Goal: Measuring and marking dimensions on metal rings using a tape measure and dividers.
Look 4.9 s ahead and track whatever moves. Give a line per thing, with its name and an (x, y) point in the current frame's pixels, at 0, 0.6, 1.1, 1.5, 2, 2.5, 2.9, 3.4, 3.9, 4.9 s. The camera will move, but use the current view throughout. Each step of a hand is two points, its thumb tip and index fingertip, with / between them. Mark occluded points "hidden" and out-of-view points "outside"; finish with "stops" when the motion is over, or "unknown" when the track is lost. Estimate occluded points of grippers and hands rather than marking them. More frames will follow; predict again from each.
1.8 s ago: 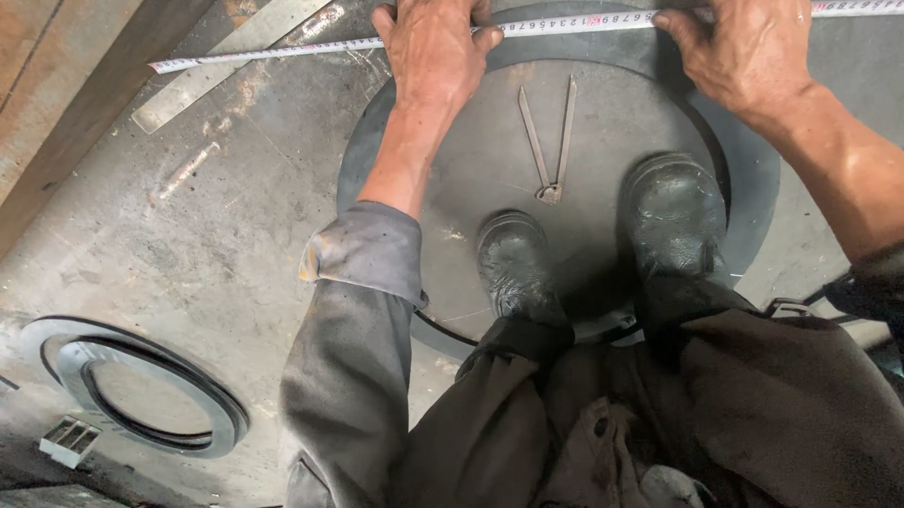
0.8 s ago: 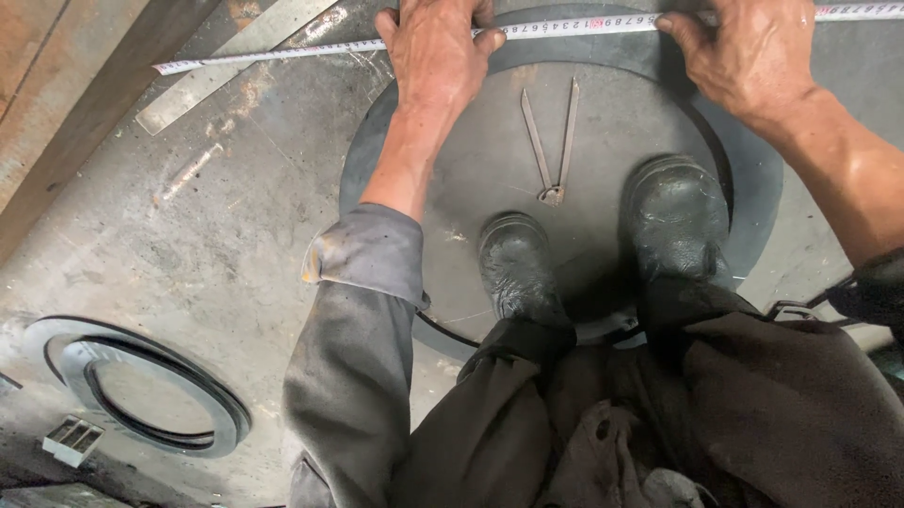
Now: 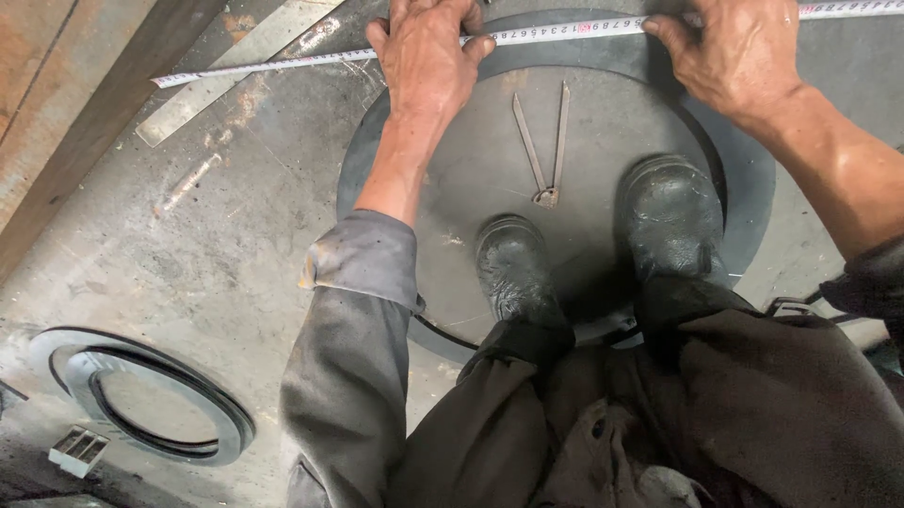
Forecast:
white tape measure: (551, 32) (544, 33) (540, 31) (530, 33) (518, 33) (493, 33) (490, 33) (513, 34) (519, 28) (516, 26)
left hand: (488, 46)/(472, 36) (488, 45)/(472, 36) (488, 45)/(473, 31) (487, 43)/(473, 26) (498, 90)/(477, 50) (536, 129)/(502, 58) (534, 127)/(498, 56) (493, 72)/(468, 15) (466, 32)/(451, 24) (467, 31)/(449, 26)
right hand: (659, 28)/(676, 4) (659, 33)/(672, 11) (611, 76)/(601, 50) (608, 80)/(602, 51) (621, 86)/(603, 53) (624, 83)/(605, 53) (627, 81)/(608, 51) (618, 84)/(603, 52) (623, 76)/(610, 46) (629, 78)/(615, 43)

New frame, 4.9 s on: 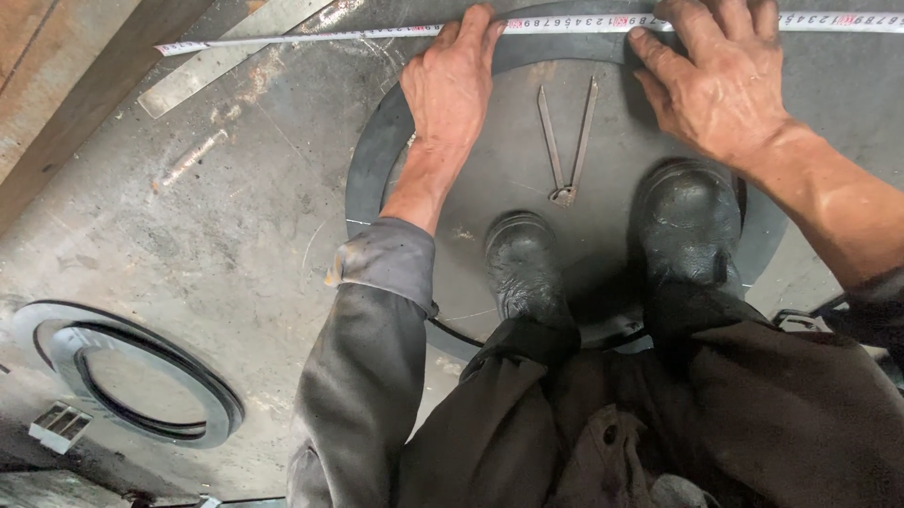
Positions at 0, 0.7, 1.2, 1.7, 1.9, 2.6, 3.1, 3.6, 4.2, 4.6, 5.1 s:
white tape measure: (551, 24) (550, 25) (553, 25) (557, 24) (558, 24) (567, 25) (563, 25) (563, 24) (551, 22) (572, 21) (565, 22)
left hand: (499, 25)/(481, 19) (499, 26)/(481, 20) (500, 25)/(482, 19) (499, 25)/(481, 19) (500, 25)/(482, 17) (499, 26)/(483, 20) (498, 26)/(481, 19) (498, 26)/(482, 18) (483, 87)/(466, 60) (551, 202)/(541, 181) (521, 208)/(506, 187)

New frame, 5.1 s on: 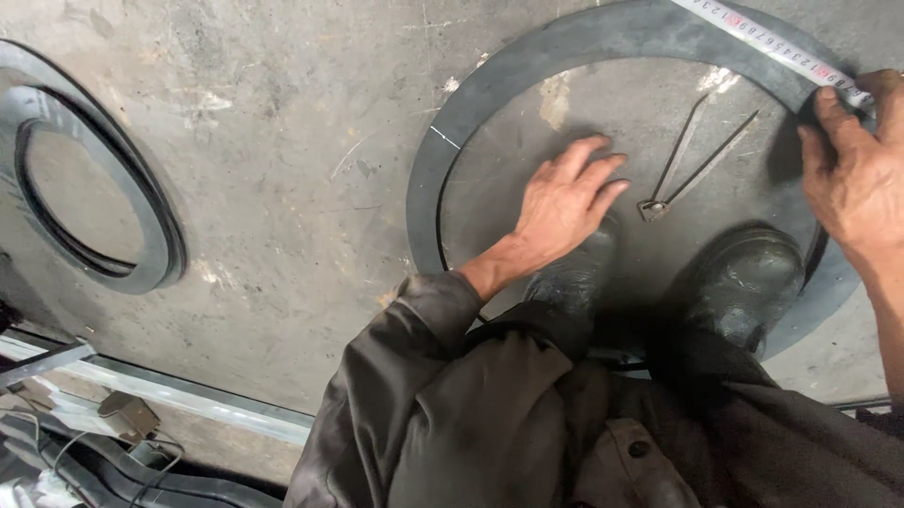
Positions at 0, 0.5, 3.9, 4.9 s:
white tape measure: (763, 38) (779, 47) hidden hidden
left hand: (625, 192)/(621, 165) (733, 192)/(748, 140) (581, 156)/(558, 131) (580, 154)/(555, 128)

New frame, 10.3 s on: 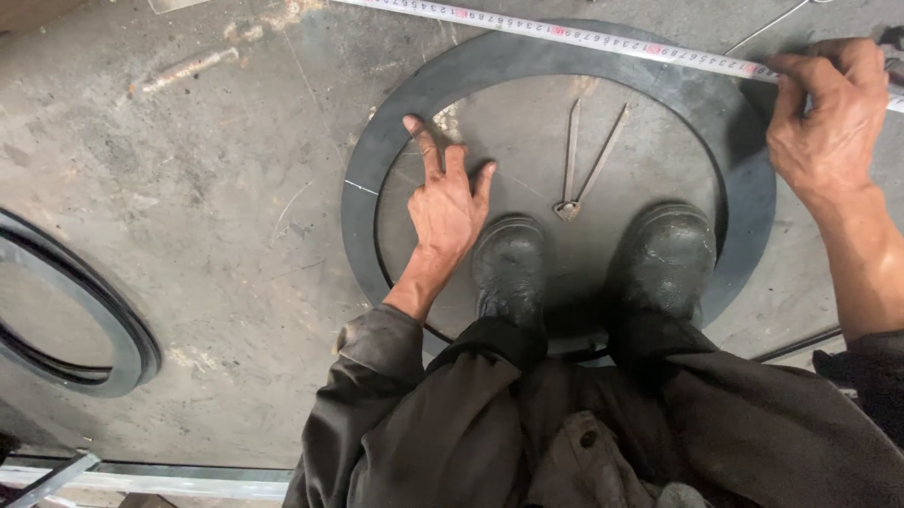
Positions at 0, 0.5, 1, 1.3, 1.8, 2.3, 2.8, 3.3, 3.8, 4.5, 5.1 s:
white tape measure: (614, 44) (622, 46) (602, 41) (605, 43) (615, 44) (633, 46) (639, 43) (609, 36) (617, 57) (645, 51) (645, 51)
metal dividers: (583, 161) (583, 161) (583, 161) (583, 161) (583, 161) (583, 161) (583, 161) (583, 161) (606, 157) (628, 201) (628, 195)
left hand: (492, 169)/(458, 154) (491, 168)/(459, 155) (492, 166)/(459, 153) (492, 166)/(460, 152) (491, 166)/(459, 154) (491, 166)/(458, 154) (491, 167)/(459, 154) (493, 96)/(471, 68) (535, 46)/(525, 35) (601, 153)/(610, 163) (596, 133)/(604, 144)
right hand: (799, 105)/(783, 87) (800, 104)/(784, 90) (803, 98)/(785, 82) (802, 98)/(782, 83) (800, 100)/(782, 87) (801, 97)/(787, 85) (778, 103)/(774, 85) (592, 178)/(626, 188) (618, 174)/(634, 148) (635, 160)/(624, 172) (653, 137)/(641, 156)

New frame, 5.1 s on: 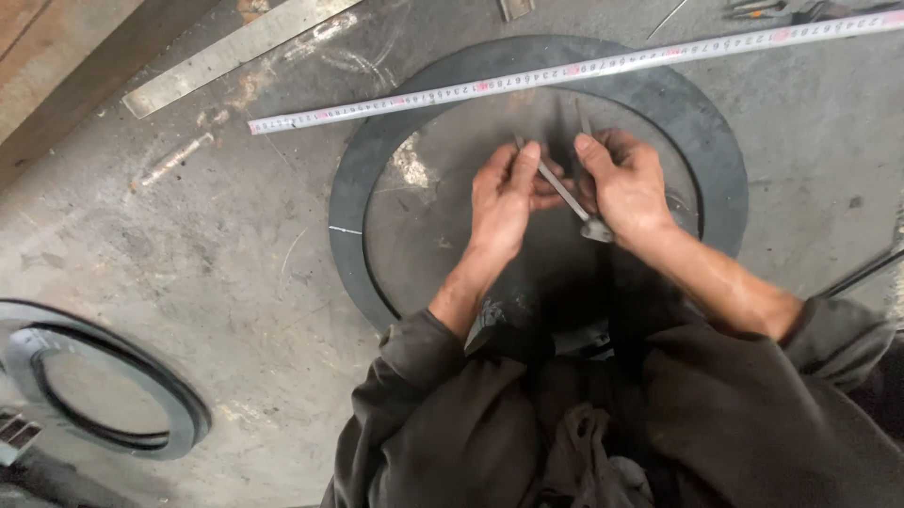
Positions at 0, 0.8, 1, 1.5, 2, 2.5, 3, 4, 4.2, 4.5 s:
metal dividers: (572, 195) (537, 171) (530, 166) (530, 153) (535, 152) (541, 141) (545, 132) (506, 185) (510, 208) (506, 207)
left hand: (530, 144)/(544, 150) (507, 118)/(525, 120) (503, 114)/(519, 117) (502, 102)/(518, 108) (507, 102)/(522, 107) (511, 96)/(512, 91) (518, 82)/(520, 88) (490, 151)/(487, 142) (500, 151)/(502, 136) (490, 144)/(512, 163)
right hand: (583, 137)/(579, 155) (552, 122)/(548, 138) (546, 122)/(543, 135) (544, 113)/(542, 118) (552, 112)/(550, 118) (559, 100)/(553, 109) (567, 87)/(558, 100) (531, 234)/(539, 221) (527, 254)/(536, 245) (527, 261)/(537, 248)

